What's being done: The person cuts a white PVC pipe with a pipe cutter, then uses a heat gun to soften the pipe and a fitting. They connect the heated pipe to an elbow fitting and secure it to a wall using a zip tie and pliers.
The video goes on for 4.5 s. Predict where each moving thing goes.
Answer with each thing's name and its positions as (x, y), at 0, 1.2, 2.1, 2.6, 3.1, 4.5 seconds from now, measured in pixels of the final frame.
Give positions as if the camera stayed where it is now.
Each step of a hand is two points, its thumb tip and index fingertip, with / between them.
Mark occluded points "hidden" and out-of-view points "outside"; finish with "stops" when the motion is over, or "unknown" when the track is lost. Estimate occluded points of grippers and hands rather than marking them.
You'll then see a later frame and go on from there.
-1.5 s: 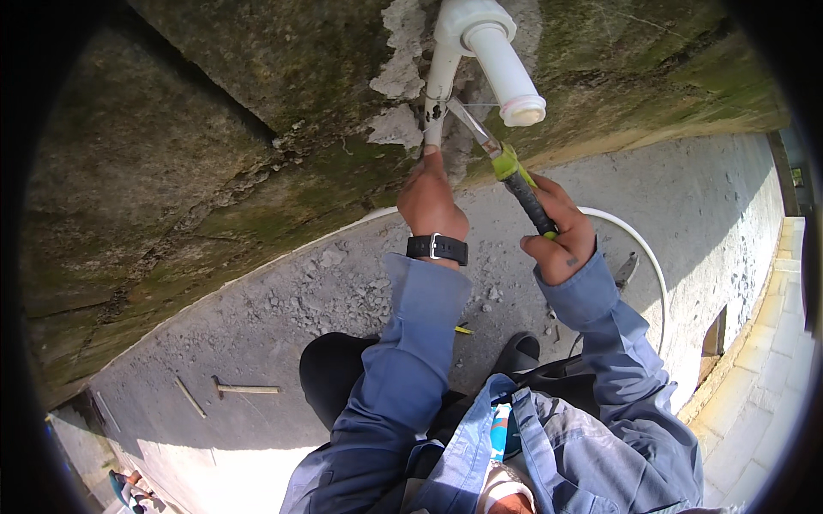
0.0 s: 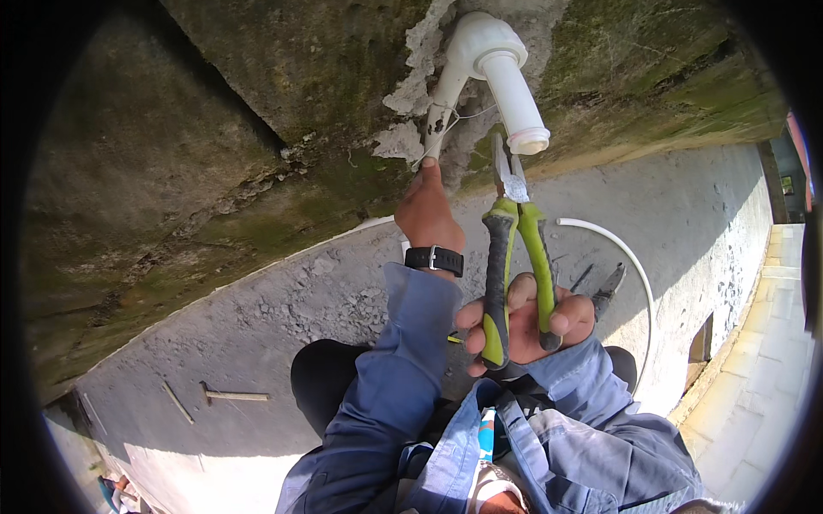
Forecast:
green and black long-nose pliers: (517, 231) (511, 193) (494, 198) (511, 234) (517, 218) (490, 208)
right hand: (550, 329)/(504, 295) (524, 267)/(525, 239) (525, 236)/(535, 268) (541, 331)/(497, 309) (532, 295)/(527, 248) (534, 234)/(489, 230)

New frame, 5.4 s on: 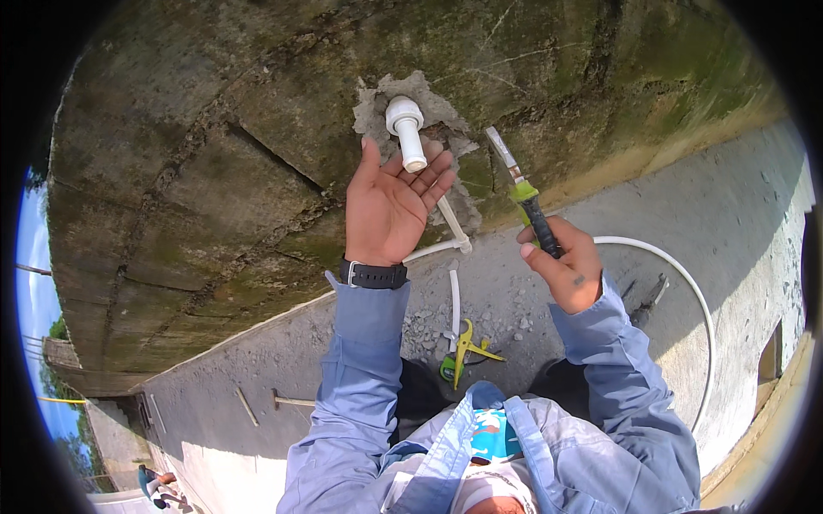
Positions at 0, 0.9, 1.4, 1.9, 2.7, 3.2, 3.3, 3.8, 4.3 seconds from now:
green and black long-nose pliers: (526, 197) (535, 202) (559, 190) (552, 194) (546, 193) (543, 196) (538, 197) (547, 203) (537, 199)
left hand: (365, 144)/(426, 144) (402, 148)/(432, 119) (416, 171)/(441, 161) (441, 155)/(449, 149) (389, 151)/(425, 117) (399, 151)/(419, 107) (406, 149)/(418, 107) (404, 150)/(428, 111) (417, 152)/(443, 117)
right hand: (529, 249)/(529, 244) (536, 255)/(535, 244) (557, 234)/(556, 229) (552, 237)/(553, 232) (549, 241)/(550, 235) (548, 245)/(550, 237) (545, 246)/(547, 236) (555, 245)/(557, 237) (547, 242)/(549, 232)

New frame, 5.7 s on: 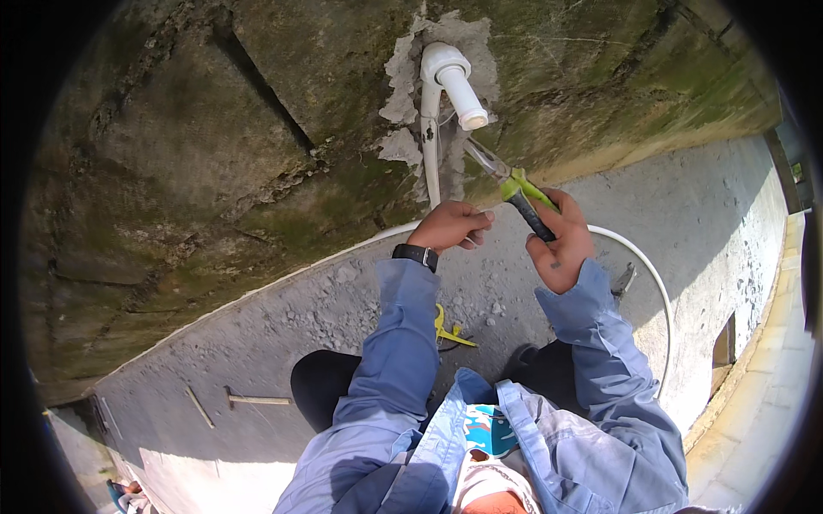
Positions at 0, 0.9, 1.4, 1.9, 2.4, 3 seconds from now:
green and black long-nose pliers: (516, 188) (535, 193) (580, 195) (583, 201) (566, 208) (513, 290)
thin metal tie wire: (441, 123) (430, 120) (423, 117) (418, 119) (430, 112) hidden
left hand: (488, 214)/(483, 225) (424, 165)/(430, 132) (421, 164)/(442, 126) (432, 152)/(442, 119) (449, 141)/(439, 123) (468, 365)/(461, 346)
right hand: (541, 240)/(535, 199) (554, 238)/(551, 206) (593, 239)/(591, 210) (596, 243)/(595, 216) (582, 253)/(581, 224) (534, 311)/(527, 296)

